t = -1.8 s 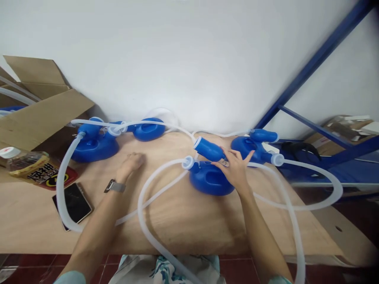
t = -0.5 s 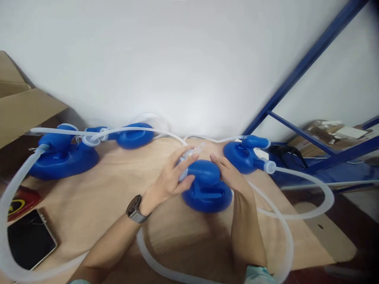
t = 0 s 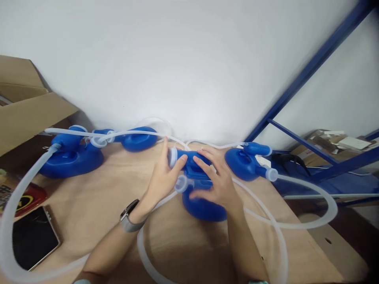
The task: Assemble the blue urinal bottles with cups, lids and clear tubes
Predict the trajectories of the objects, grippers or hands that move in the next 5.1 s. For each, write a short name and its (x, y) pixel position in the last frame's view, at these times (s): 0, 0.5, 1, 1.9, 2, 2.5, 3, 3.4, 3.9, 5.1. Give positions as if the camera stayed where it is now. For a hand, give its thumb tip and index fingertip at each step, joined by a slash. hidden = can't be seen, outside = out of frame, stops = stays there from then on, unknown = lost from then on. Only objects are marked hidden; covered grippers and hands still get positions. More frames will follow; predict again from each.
blue cup with handle: (192, 163) (202, 178) (197, 172) (198, 173) (198, 173) (199, 176) (195, 176) (192, 175) (197, 172) (220, 168)
clear corrugated tube: (283, 256) (283, 256) (283, 256) (283, 256) (283, 256) (283, 256) (283, 256) (283, 256) (283, 256) outside
translucent cup lid: (186, 176) (186, 182) (183, 175) (183, 175) (183, 174) (189, 180) (189, 176) (180, 172) hidden (234, 166)
right hand: (193, 195)/(193, 158) (218, 179)/(201, 166) (209, 168)/(198, 157) (202, 171)/(201, 169) (202, 171)/(200, 168) (214, 160)/(202, 170) (207, 165)/(196, 164) (197, 174)/(199, 168) (198, 173)/(204, 168) (226, 187)/(234, 184)

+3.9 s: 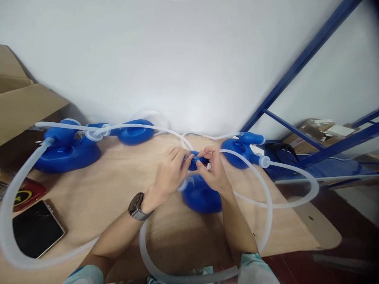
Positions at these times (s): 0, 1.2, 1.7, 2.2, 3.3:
blue urinal bottle: (202, 196) (207, 192) (202, 189) (202, 194) (133, 157)
blue cup with handle: (194, 162) (217, 158) (219, 174) (223, 187) (132, 137)
blue cup with handle: (252, 138) (252, 138) (252, 138) (252, 138) (253, 146)
clear corrugated tube: (207, 278) outside (192, 277) (190, 271) (127, 230)
clear corrugated tube: (314, 189) (314, 189) (314, 189) (314, 189) (257, 230)
translucent cup lid: hidden (233, 157) (233, 190) (234, 206) (137, 147)
translucent cup lid: (264, 140) (264, 140) (264, 140) (264, 140) (268, 149)
left hand: (191, 155)/(191, 159) (184, 186)/(183, 172) (184, 188)/(186, 174) (184, 191)/(186, 176) (117, 154)/(108, 138)
right hand: (196, 162)/(202, 157) (222, 174)/(229, 171) (211, 186)/(222, 168) (221, 207)/(225, 170) (233, 164)/(234, 152)

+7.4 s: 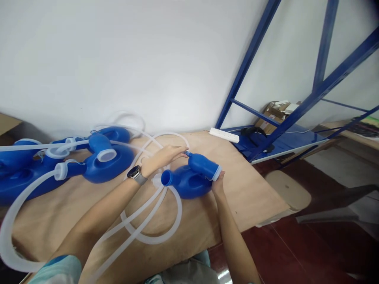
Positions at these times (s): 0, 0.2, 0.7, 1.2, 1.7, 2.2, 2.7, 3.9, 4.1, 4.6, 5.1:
blue cup with handle: (204, 166) (203, 167) (202, 168) (203, 170) (212, 176) (156, 181) (102, 187) (108, 191) (106, 193) stops
translucent cup lid: (217, 174) (217, 172) (214, 176) (219, 176) (234, 185) (196, 165) (141, 170) (145, 176) (147, 178) (145, 177) (143, 176)
white plastic ring: hidden hidden hidden hidden hidden hidden hidden hidden hidden (152, 167) (169, 175)
white plastic ring: hidden hidden hidden hidden hidden (179, 164) (127, 175) (144, 156) stops
left hand: (186, 154)/(188, 155) (184, 157)/(184, 159) (187, 160)/(190, 154) (191, 166)/(179, 162) (195, 178)/(199, 155) (160, 182)/(161, 178) (114, 189)/(100, 183) (106, 185)/(99, 180) (130, 182)/(137, 175) (155, 172)/(155, 161) (175, 178)/(174, 167)
right hand: (224, 170)/(204, 163) (222, 168)/(204, 165) (215, 174)/(213, 158) (206, 172)/(211, 168) (213, 180)/(226, 176) (181, 157)/(189, 158) (130, 171)/(131, 162) (145, 176)/(147, 176) (140, 189)/(140, 183) (193, 173)/(194, 161) (191, 173)/(192, 166)

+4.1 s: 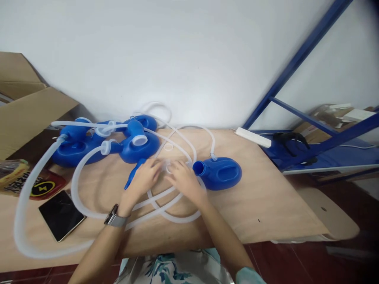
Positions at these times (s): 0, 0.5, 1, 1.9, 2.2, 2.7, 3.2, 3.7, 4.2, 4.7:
blue urinal bottle: (220, 174) (216, 174) (216, 177) (222, 175) (224, 175) (228, 174) stops
blue cup with handle: (134, 173) (134, 173) (134, 173) (134, 173) (134, 173) (134, 173) (144, 185) (178, 178) (192, 181) (194, 186)
white plastic ring: hidden (178, 157) (195, 169) (203, 160) stops
white plastic ring: (168, 146) (168, 146) (168, 146) (169, 147) (168, 147) (155, 154) (112, 176) (162, 169) (179, 175) (184, 186)
left hand: (158, 168)/(163, 163) (181, 163)/(181, 152) (201, 173)/(199, 162) (172, 150)/(171, 150) (167, 152)/(168, 148) (147, 163)/(148, 160) (103, 189)/(99, 154) (167, 171)/(154, 161) (180, 174)/(180, 160) (194, 186)/(195, 174)
right hand: (167, 175)/(167, 170) (218, 171)/(219, 159) (216, 171)/(217, 164) (224, 168)/(227, 161) (229, 166)/(232, 158) (154, 195)/(152, 187) (137, 203)/(144, 171) (176, 185)/(176, 167) (184, 185)/(185, 168) (185, 190)/(182, 179)

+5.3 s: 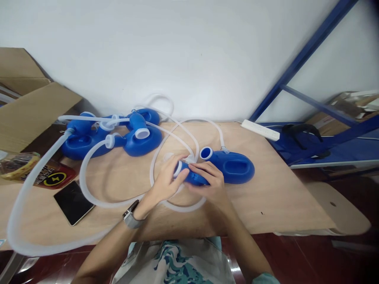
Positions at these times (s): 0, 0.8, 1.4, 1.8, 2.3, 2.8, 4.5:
blue urinal bottle: (233, 167) (233, 167) (224, 167) (230, 168) stops
blue cup with handle: (193, 175) (197, 180) (174, 144) (175, 148) (175, 148) (163, 159) (181, 171)
translucent cup lid: (169, 158) (169, 158) (169, 158) (167, 160) (166, 162) (146, 155) (170, 165)
white plastic ring: (178, 168) (178, 178) (164, 147) (163, 148) (163, 148) (155, 160) hidden
left hand: (188, 170)/(189, 157) (192, 190)/(188, 156) (168, 149)/(165, 140) (174, 161)/(171, 154) (169, 165)/(170, 155) (152, 156)/(149, 152) (175, 159)/(180, 160)
right hand: (187, 178)/(186, 166) (193, 183)/(190, 168) (222, 159)/(225, 149) (222, 161)/(225, 151) (223, 162)/(225, 150) (165, 167)/(161, 151) (189, 150)/(172, 153)

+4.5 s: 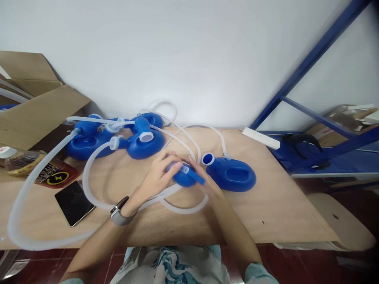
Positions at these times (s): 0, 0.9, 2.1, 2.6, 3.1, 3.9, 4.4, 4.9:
blue cup with handle: (185, 174) (179, 171) (176, 171) (171, 173) (157, 160) (170, 159) stops
clear corrugated tube: (188, 211) (188, 211) (188, 211) (188, 211) (189, 212) (180, 225) (169, 214) (171, 209)
translucent cup lid: (175, 168) (170, 168) (166, 167) (160, 171) (144, 159) (161, 164) stops
left hand: (179, 163)/(183, 164) (177, 163)/(180, 162) (176, 165)/(176, 162) (173, 178)/(176, 166) (154, 156)/(149, 157) (208, 177)/(201, 152) (200, 162)/(209, 154) (214, 164)/(217, 152)
right hand: (192, 155)/(175, 157) (183, 167)/(175, 158) (182, 167)/(171, 158) (174, 172)/(166, 159) (188, 169)/(188, 157) (215, 170)/(204, 151) (246, 167)/(243, 161) (243, 167)/(241, 165)

